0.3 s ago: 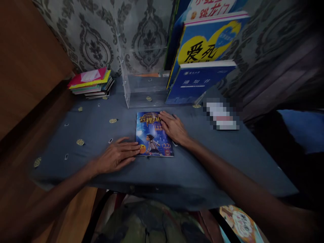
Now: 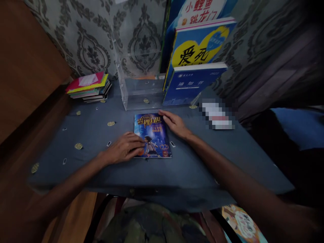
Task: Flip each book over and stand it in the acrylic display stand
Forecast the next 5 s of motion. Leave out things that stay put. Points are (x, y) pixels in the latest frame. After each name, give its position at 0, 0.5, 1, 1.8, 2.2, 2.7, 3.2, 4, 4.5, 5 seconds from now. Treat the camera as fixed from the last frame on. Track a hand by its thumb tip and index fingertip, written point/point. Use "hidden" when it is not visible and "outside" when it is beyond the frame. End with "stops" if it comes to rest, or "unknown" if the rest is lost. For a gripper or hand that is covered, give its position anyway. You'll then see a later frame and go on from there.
blue-purple paperback with gold title: (152, 135) (152, 136) (152, 135) (150, 135) (150, 135) (152, 137) (152, 137) (145, 135) stops
left hand: (143, 147)/(148, 146) (163, 138)/(170, 134) (161, 159)/(172, 158) (162, 158)/(168, 157) (147, 126)/(150, 120) (144, 122)/(148, 116) (142, 121)/(144, 115) (132, 119)/(135, 114) (132, 120)/(135, 115) (136, 120)/(139, 115)
right hand: (162, 117)/(157, 111) (166, 113)/(159, 108) (159, 123)/(155, 113) (169, 155)/(161, 140) (169, 155)/(160, 143) (149, 126)/(146, 117) (156, 123)/(155, 114) (150, 122)/(149, 114) (157, 118)/(150, 113) (160, 117)/(154, 110)

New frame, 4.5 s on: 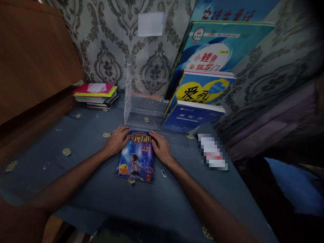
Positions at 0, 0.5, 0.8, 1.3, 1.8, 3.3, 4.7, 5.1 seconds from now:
left hand: (128, 135)/(132, 131) (132, 136)/(136, 132) (137, 138)/(143, 134) (147, 144)/(156, 143) (144, 177)/(156, 179) (125, 156)/(133, 150) (130, 136)/(133, 130) (135, 137)/(136, 134)
right hand: (152, 140)/(147, 132) (156, 138)/(151, 130) (157, 138)/(153, 128) (157, 139)/(154, 127) (156, 139)/(152, 129) (118, 196)/(113, 179) (147, 144)/(148, 134) (148, 141)/(151, 131)

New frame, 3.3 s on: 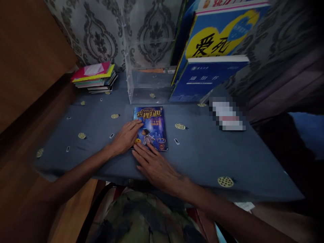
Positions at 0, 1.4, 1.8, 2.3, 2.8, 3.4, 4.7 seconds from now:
blue-purple paperback with gold title: (150, 128) (149, 129) (152, 129) (148, 125) (156, 116) (153, 133) (150, 134)
left hand: (137, 132)/(144, 125) (139, 113)/(141, 107) (145, 113)/(145, 111) (140, 106)/(140, 103) (135, 123)/(142, 119) (136, 148)/(145, 149) (129, 145)/(145, 142)
right hand: (137, 165)/(130, 152) (157, 118)/(157, 109) (158, 116)/(160, 106) (161, 108)/(157, 107) (178, 121)/(168, 115) (148, 132)/(136, 126) (157, 156)/(152, 138)

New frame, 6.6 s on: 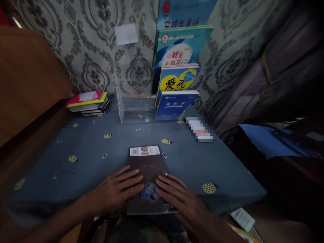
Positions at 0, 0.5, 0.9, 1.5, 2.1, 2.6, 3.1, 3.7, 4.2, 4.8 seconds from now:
blue-purple paperback with gold title: (148, 178) (147, 139) (156, 136) (164, 130) (186, 89) (180, 96) (176, 102) stops
right hand: (171, 201)/(155, 189) (159, 144)/(155, 141) (168, 142)/(165, 141) (173, 137)/(170, 132) (192, 96)/(190, 88) (189, 100)/(186, 101) (186, 108)/(185, 105) (187, 103)/(184, 97) stops

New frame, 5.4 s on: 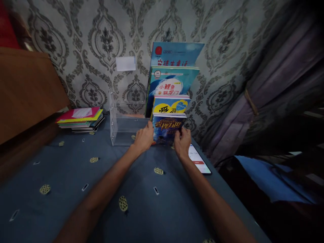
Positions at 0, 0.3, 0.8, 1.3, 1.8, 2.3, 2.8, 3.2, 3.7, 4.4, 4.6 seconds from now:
left hand: (152, 131)/(151, 125) (154, 131)/(151, 117) (152, 134)/(151, 117) (152, 134)/(151, 117) (152, 140)/(151, 117) (150, 135)/(150, 119) (123, 144)/(129, 136) (88, 122)/(88, 118) (91, 118)/(89, 116) (89, 122)/(85, 122) (88, 122)/(84, 122)
right hand: (177, 131)/(175, 128) (177, 130)/(177, 124) (177, 130)/(177, 124) (176, 129)/(177, 123) (176, 130)/(177, 124) (173, 131)/(179, 123) (163, 144)/(165, 141) (107, 175)/(102, 171) (109, 179)/(103, 177) (109, 179)/(103, 179) (108, 179)/(102, 180)

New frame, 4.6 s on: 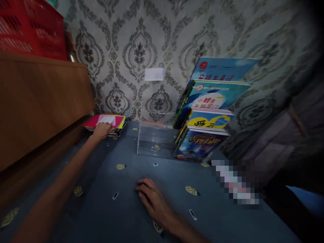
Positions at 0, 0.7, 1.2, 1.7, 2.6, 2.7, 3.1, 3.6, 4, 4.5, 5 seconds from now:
thin pink book: (104, 122) (104, 140) (117, 176) (123, 181) (153, 201) (153, 200) (153, 201) (153, 201) (153, 201) (152, 202) (152, 205)
left hand: (115, 128)/(110, 128) (104, 158)/(107, 153) (114, 211)/(118, 194) (110, 176)/(105, 164) (143, 178)/(146, 165) (143, 178)/(146, 165) (143, 178)/(145, 165) (139, 173)/(140, 168) (146, 175)/(153, 169) (161, 176)/(171, 173) (162, 181)/(172, 181)
right hand: (140, 194)/(133, 193) (139, 193)/(133, 193) (141, 191)/(134, 188) (141, 193)/(136, 187) (144, 178)/(140, 166) (145, 178)/(143, 165) (159, 179)/(157, 167) (162, 180)/(159, 168) (166, 179)/(161, 164) (172, 173)/(166, 157) (171, 175)/(163, 161)

